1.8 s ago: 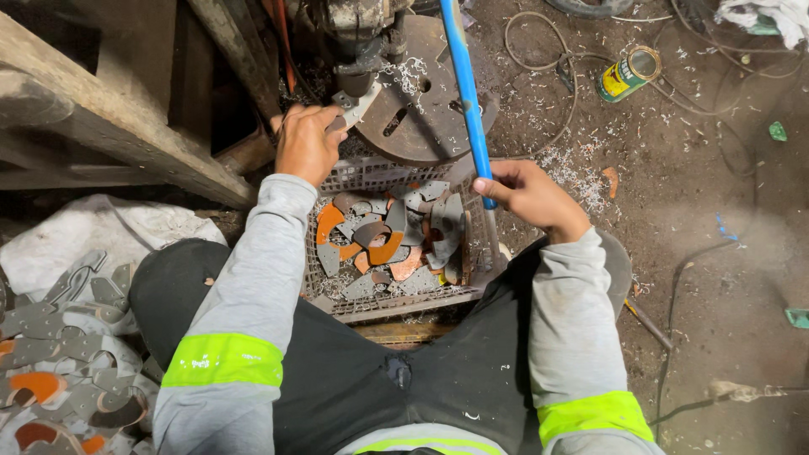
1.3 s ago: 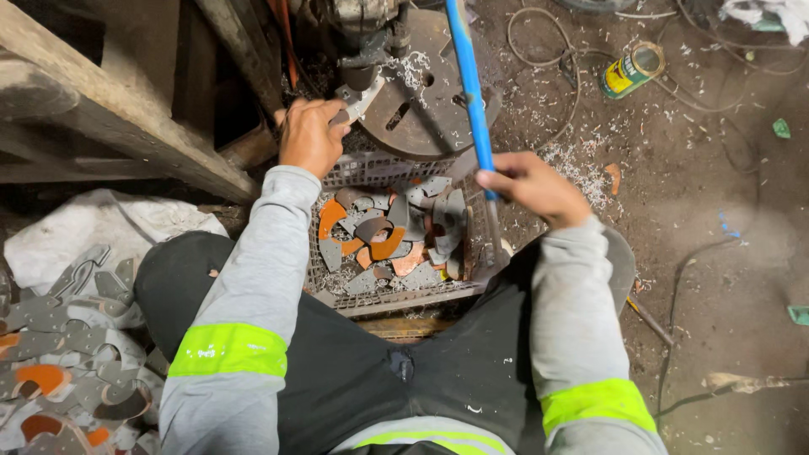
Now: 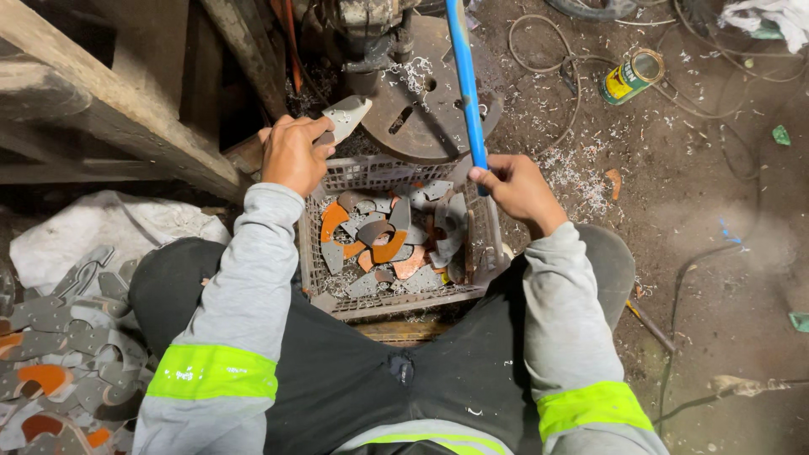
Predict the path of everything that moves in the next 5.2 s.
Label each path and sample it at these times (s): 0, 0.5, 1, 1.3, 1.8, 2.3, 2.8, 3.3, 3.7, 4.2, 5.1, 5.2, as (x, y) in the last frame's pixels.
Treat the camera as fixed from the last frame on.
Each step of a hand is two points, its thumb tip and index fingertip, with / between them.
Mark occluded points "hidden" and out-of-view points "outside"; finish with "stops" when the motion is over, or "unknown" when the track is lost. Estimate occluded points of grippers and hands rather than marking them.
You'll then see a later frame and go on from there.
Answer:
blue drill press lever handle: (469, 95) (469, 94) (469, 95) (492, 106) (494, 106) (490, 109) (471, 96) (491, 109) stops
curved gray plate with dark middle: (339, 121) (342, 121) (339, 120) (383, 162) (355, 130) (354, 116) (351, 114) (343, 110) (344, 109) (330, 127) (322, 159) (317, 154)
left hand: (329, 152)/(333, 131) (330, 150)/(334, 129) (329, 151)/(333, 130) (366, 192)/(375, 170) (340, 127)/(356, 138) (336, 114)/(351, 124) (334, 112)/(348, 124) (328, 105)/(339, 123) (328, 106)/(339, 124) (313, 124)/(327, 135) (331, 158)/(329, 159) (339, 154)/(324, 164)
right hand: (475, 176)/(474, 184) (475, 174)/(477, 179) (474, 176)/(481, 185) (523, 194)/(510, 203) (524, 194)/(511, 201) (511, 197)/(501, 202) (481, 182)/(482, 192) (515, 198)/(507, 207) (493, 190)/(497, 204) (516, 194)/(503, 198) (526, 191)/(504, 196) (524, 192)/(502, 198)

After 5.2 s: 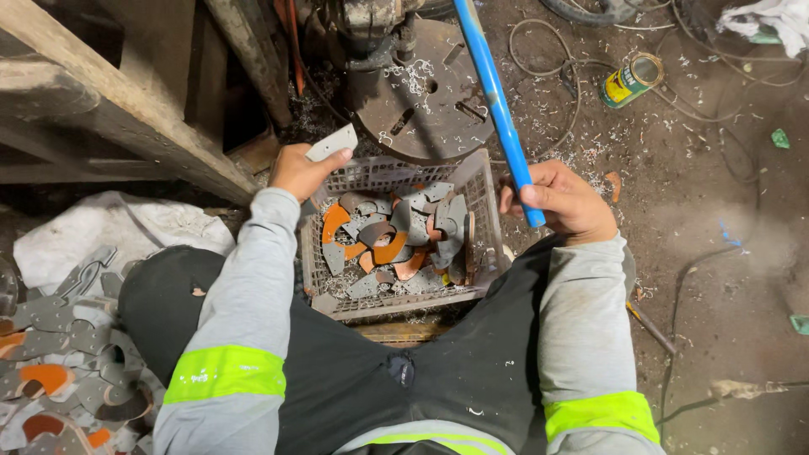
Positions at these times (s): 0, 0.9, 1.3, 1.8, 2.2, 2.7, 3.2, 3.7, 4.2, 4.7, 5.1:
blue drill press lever handle: (499, 109) (503, 111) (503, 115) (507, 112) (504, 109) (508, 109) (498, 113) (499, 107) (477, 99) (471, 88) (477, 99)
curved gray plate with dark middle: (321, 154) (19, 275) hidden hidden hidden hidden hidden hidden hidden hidden hidden
curved gray plate with orange-brown middle: (375, 231) (375, 231) (375, 231) (382, 241) (386, 248) (401, 142) (334, 175) (370, 124) stops
left hand: (343, 154)/(328, 164) (78, 274)/(59, 271) (173, 197)/(175, 187) (377, 246)/(370, 235) (390, 245)/(385, 244) (391, 172)/(395, 148) (323, 185)/(323, 172) (358, 149)/(359, 130) stops
right hand: (529, 196)/(507, 202) (526, 192)/(502, 199) (525, 195)/(501, 202) (527, 198)/(502, 205) (530, 201)/(505, 206) (530, 202)/(504, 207) (523, 200)/(499, 206) (517, 200)/(496, 205) (480, 188)/(472, 188) (469, 174)/(475, 179) (487, 187)/(486, 197)

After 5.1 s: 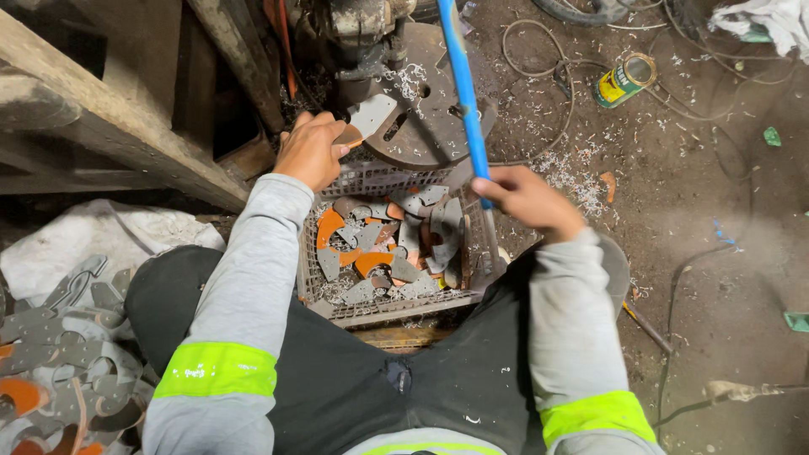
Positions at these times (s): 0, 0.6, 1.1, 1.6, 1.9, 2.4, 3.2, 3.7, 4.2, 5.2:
blue drill press lever handle: (466, 101) (467, 102) (482, 112) (465, 98) (495, 115) (495, 113) (491, 112) (481, 109) (495, 116) (483, 109)
curved gray plate with orange-brown middle: (356, 129) (357, 129) (348, 122) (348, 124) (346, 124) (345, 123) (332, 135) (330, 139) (328, 143) (320, 156)
left hand: (345, 152)/(347, 134) (345, 152)/(347, 135) (338, 145)/(338, 125) (336, 144)/(335, 126) (336, 146)/(337, 127) (335, 145)/(335, 128) (327, 160)/(326, 142) (322, 165)/(324, 147) (320, 166)/(320, 143) (322, 190)/(325, 170)
right hand: (478, 189)/(478, 199) (478, 189)/(478, 197) (505, 203)/(501, 215) (468, 182)/(469, 185) (516, 203)/(507, 210) (520, 203)/(515, 213) (529, 201)/(512, 203) (494, 195)/(489, 197) (523, 197)/(512, 203) (506, 199)/(507, 208)

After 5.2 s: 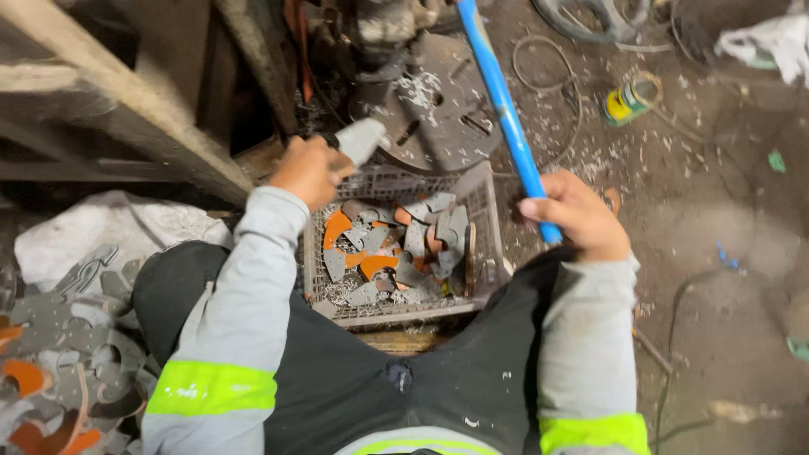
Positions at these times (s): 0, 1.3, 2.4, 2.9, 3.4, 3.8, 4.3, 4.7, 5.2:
blue drill press lever handle: (508, 120) (528, 113) (524, 126) (533, 124) (525, 123) stops
curved gray plate with orange-brown middle: (348, 152) (356, 235) (380, 129) (380, 129) (364, 138) (361, 139) (360, 140) (367, 127) (374, 124)
left hand: (342, 186)/(346, 167) (353, 243)/(355, 253) (376, 128)/(384, 136) (375, 129)/(385, 133) (358, 139)/(368, 143) (355, 142)/(365, 143) (353, 143)/(362, 145) (366, 127)/(376, 135) (371, 125)/(382, 131)
right hand: (523, 211)/(523, 220) (540, 171)/(528, 186) (538, 182)/(523, 201) (539, 184)/(525, 205) (545, 191)/(526, 208) (538, 191)/(520, 208) (533, 190)/(518, 207) (543, 198)/(521, 212) (543, 197)/(517, 203)

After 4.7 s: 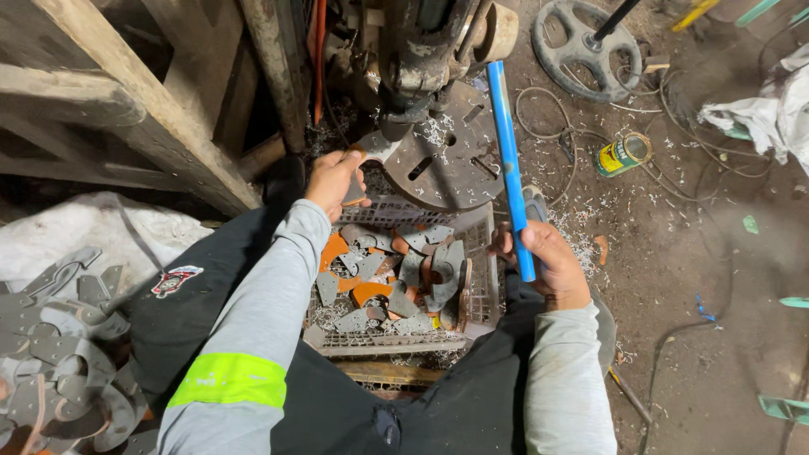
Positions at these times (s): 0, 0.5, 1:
blue drill press lever handle: (511, 169) (512, 168) (498, 155)
right hand: (530, 235)/(507, 245) (529, 234)/(504, 237) (500, 221)/(491, 230)

